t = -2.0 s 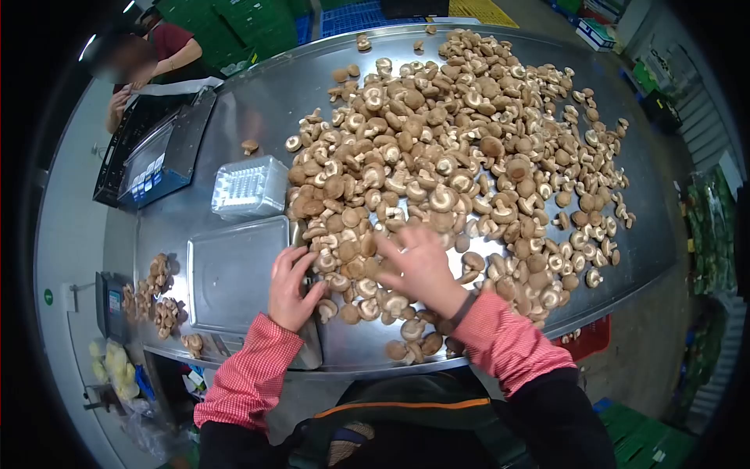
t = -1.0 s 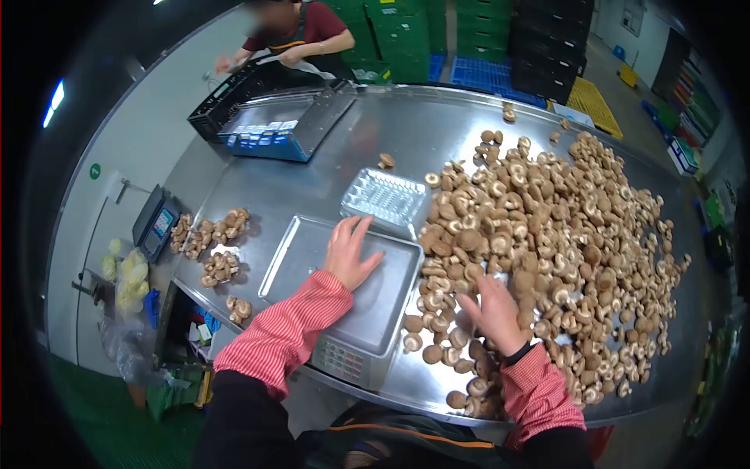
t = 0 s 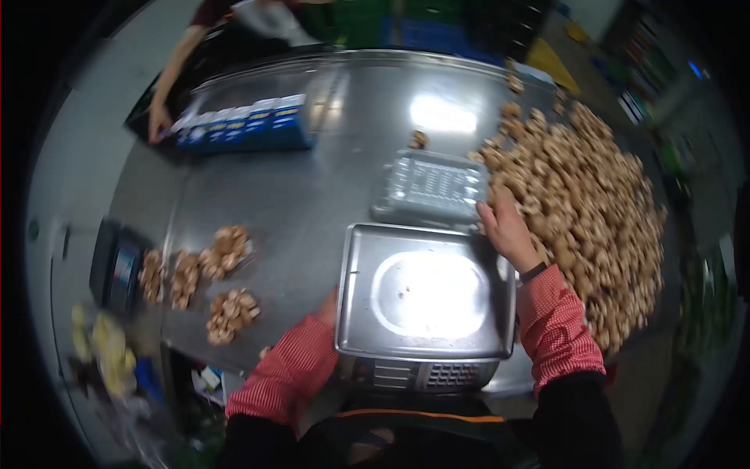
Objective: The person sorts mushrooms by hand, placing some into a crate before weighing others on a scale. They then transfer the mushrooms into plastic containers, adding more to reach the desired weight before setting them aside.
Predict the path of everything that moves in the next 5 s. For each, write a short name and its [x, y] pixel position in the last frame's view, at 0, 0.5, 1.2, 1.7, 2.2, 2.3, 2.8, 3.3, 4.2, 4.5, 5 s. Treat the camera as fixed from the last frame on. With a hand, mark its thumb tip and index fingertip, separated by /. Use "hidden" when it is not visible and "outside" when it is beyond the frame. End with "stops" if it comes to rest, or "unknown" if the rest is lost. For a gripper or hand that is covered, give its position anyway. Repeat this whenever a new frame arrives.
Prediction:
digital weighing scale: [427, 300] [400, 300] [394, 296] [405, 295] [405, 295] [405, 295] [394, 299] [417, 288] stops
stack of clear plastic trays: [434, 188] [432, 189] [432, 189] [430, 191] [451, 181] stops
clear plastic mushroom tray: hidden hidden hidden hidden hidden hidden [459, 172] [481, 195] [575, 400] [568, 371] [552, 318]
left hand: [366, 279]/[380, 280] [323, 282]/[333, 284] [317, 284]/[323, 285] [403, 183]/[385, 159] [429, 157]/[402, 159] [417, 166]/[391, 161] [301, 275]/[326, 280] [321, 249]/[307, 227] [549, 367]/[566, 379] [551, 363]/[569, 360] [543, 343]/[558, 296]
right hand: [483, 206]/[493, 193] [491, 332]/[497, 321] [564, 219]/[566, 218] [471, 228]/[473, 214] [515, 185]/[520, 182] [488, 196]/[495, 190] [478, 203]/[484, 203] [498, 239]/[502, 236] [587, 405]/[586, 403] [577, 379]/[582, 376] [573, 310]/[569, 308]

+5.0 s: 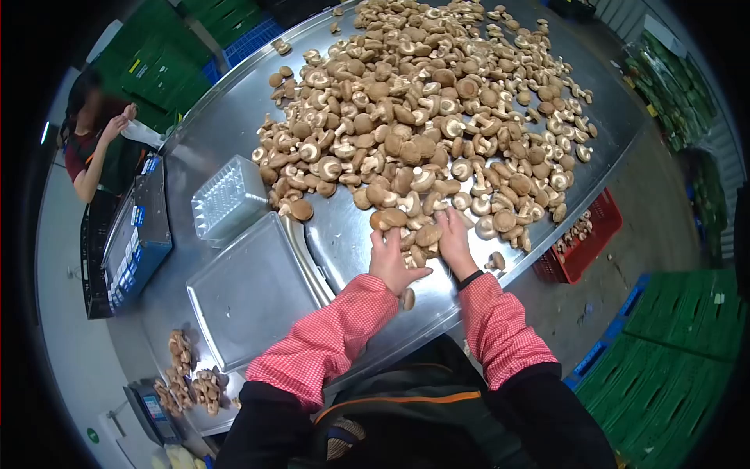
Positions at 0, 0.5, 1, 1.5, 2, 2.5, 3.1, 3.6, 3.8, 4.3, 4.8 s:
clear plastic mushroom tray: [420, 238] [416, 254] [279, 272] [241, 293] [245, 294] [240, 294] [256, 282] [250, 290] [217, 278] [198, 217] [188, 212]
left hand: [425, 273]/[396, 217] [368, 243]/[328, 218] [259, 252]/[267, 244] [189, 285]/[198, 272] [237, 336]/[233, 333] [247, 333]/[241, 331] [243, 334]/[240, 333] [229, 333]/[222, 320] [202, 323]/[194, 309] [186, 248]/[181, 244] [161, 255]/[166, 250]
right hand: [439, 213]/[440, 211] [461, 233]/[440, 230] [300, 264]/[306, 269] [288, 310]/[296, 293] [264, 324]/[246, 298] [247, 293]/[223, 278] [268, 281]/[265, 275] [231, 233]/[231, 227] [228, 216]/[227, 210] [239, 217]/[238, 214] [224, 223]/[221, 220]

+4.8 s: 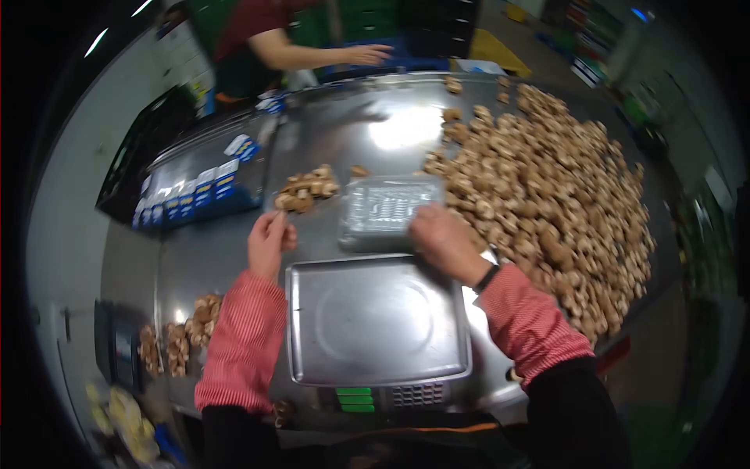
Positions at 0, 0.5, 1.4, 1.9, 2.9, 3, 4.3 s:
clear plastic mushroom tray: [394, 206] [499, 360] [542, 292] [536, 318] [426, 308] [408, 303] [392, 317]
left hand: [281, 216]/[284, 213] [505, 345]/[505, 326] [554, 312]/[543, 261] [530, 285]/[500, 258] [434, 288]/[429, 269] [424, 294]/[417, 266] [366, 353]/[353, 345]
right hand: [420, 238]/[422, 234] [522, 358]/[517, 341] [570, 281]/[567, 278] [571, 311]/[560, 303] [465, 328]/[474, 304] [477, 323]/[483, 315] [428, 313]/[427, 289]

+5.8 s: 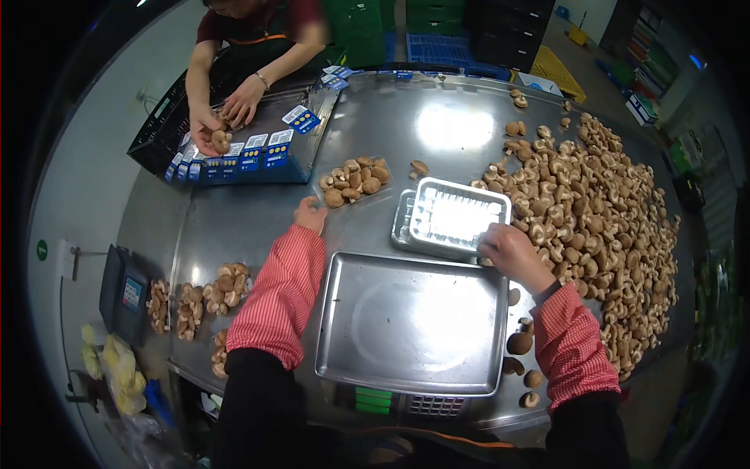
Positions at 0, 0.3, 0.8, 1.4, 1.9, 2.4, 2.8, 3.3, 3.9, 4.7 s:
clear plastic mushroom tray: [459, 217] [456, 227] [473, 369] [509, 384] [525, 380] [506, 353] [555, 364] [584, 406] [587, 332] [575, 333]
left hand: [317, 211]/[311, 199] [335, 221]/[347, 220] [461, 340]/[463, 314] [264, 149]/[246, 132] [269, 304]/[266, 304] [256, 388]/[242, 381] [389, 369]/[383, 339] [534, 342]/[542, 295] [546, 313]/[561, 254] [567, 368]/[587, 323]
right hand: [484, 247]/[488, 248] [480, 269]/[480, 264] [501, 380]/[496, 369] [525, 372]/[521, 374] [535, 373]/[532, 373] [527, 353]/[522, 352] [565, 368]/[562, 368] [597, 413]/[602, 410] [598, 334]/[601, 331] [583, 333]/[573, 324]

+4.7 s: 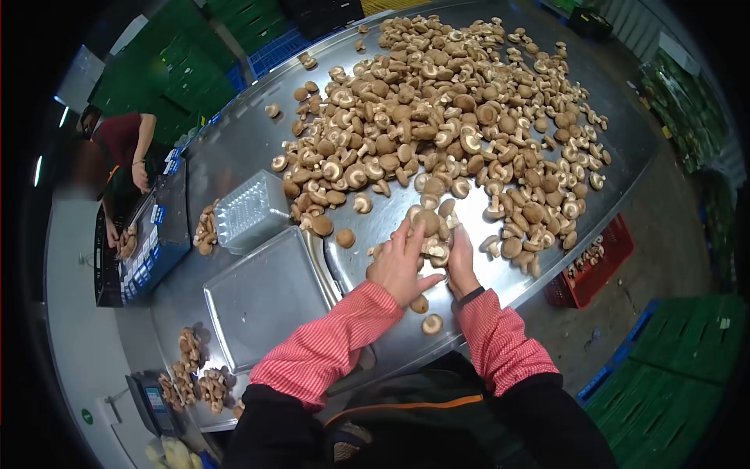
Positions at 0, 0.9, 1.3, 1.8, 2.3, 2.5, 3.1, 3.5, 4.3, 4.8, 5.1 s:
clear plastic mushroom tray: [429, 234] [278, 293] [273, 295] [274, 295] [266, 303] [266, 303] [265, 305] [252, 311] [256, 314] [250, 322] [247, 323]
shiitake mushroom: hidden hidden hidden hidden [305, 313] [308, 312] [288, 331] [287, 327] [287, 327] hidden hidden
left hand: [433, 278]/[415, 220] [264, 268]/[270, 257] [219, 279]/[234, 266] [269, 295]/[256, 264] [217, 338]/[224, 327] [233, 346]/[239, 342] [278, 338]/[268, 339] [270, 340]/[263, 338] [265, 343]/[258, 337] [264, 343]/[258, 338] [259, 344]/[252, 334]
right hand: [458, 226]/[442, 222] [317, 303]/[324, 290] [396, 279]/[401, 265] [285, 320]/[267, 313] [338, 315]/[324, 303] [320, 326]/[303, 309] [282, 343]/[268, 335] [267, 336]/[252, 324] [249, 274]/[246, 263] [235, 331]/[230, 327] [235, 297]/[237, 292]

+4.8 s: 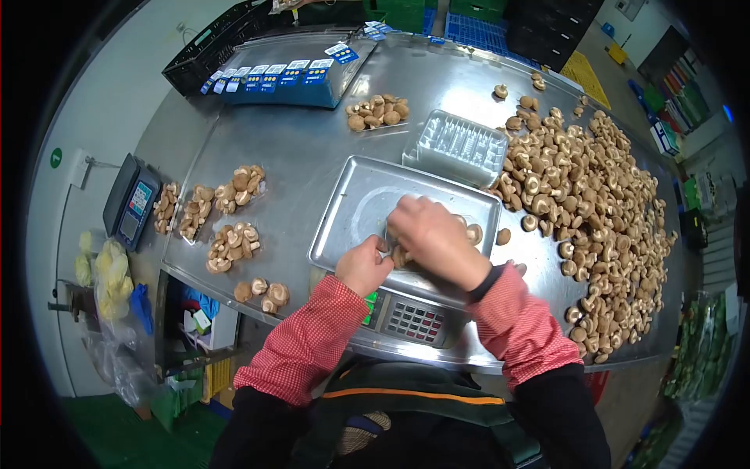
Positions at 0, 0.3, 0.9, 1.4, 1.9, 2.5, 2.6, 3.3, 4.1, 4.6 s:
clear plastic mushroom tray: [429, 240] [423, 238] [365, 143] [308, 53] [313, 40] stops
clear plastic mushroom tray: hidden hidden [464, 137] [463, 143] [462, 146] [532, 308] [577, 298] [553, 239] [517, 265] [455, 231]
left hand: [387, 261]/[380, 251] [376, 257]/[372, 241] [326, 177]/[321, 162] [296, 77]/[287, 78] [359, 123]/[367, 131] [536, 269]/[533, 249] [540, 241]/[520, 214] [564, 256]/[560, 219] [531, 242]/[519, 220] [468, 211]/[465, 185]
right hand: [403, 234]/[402, 227] [461, 214]/[461, 210] [471, 175]/[478, 165] [472, 174]/[472, 170] [475, 171]/[476, 169] [551, 296]/[553, 285] [587, 311]/[591, 307] [574, 243]/[564, 243] [551, 266]/[534, 259] [517, 271]/[525, 261]

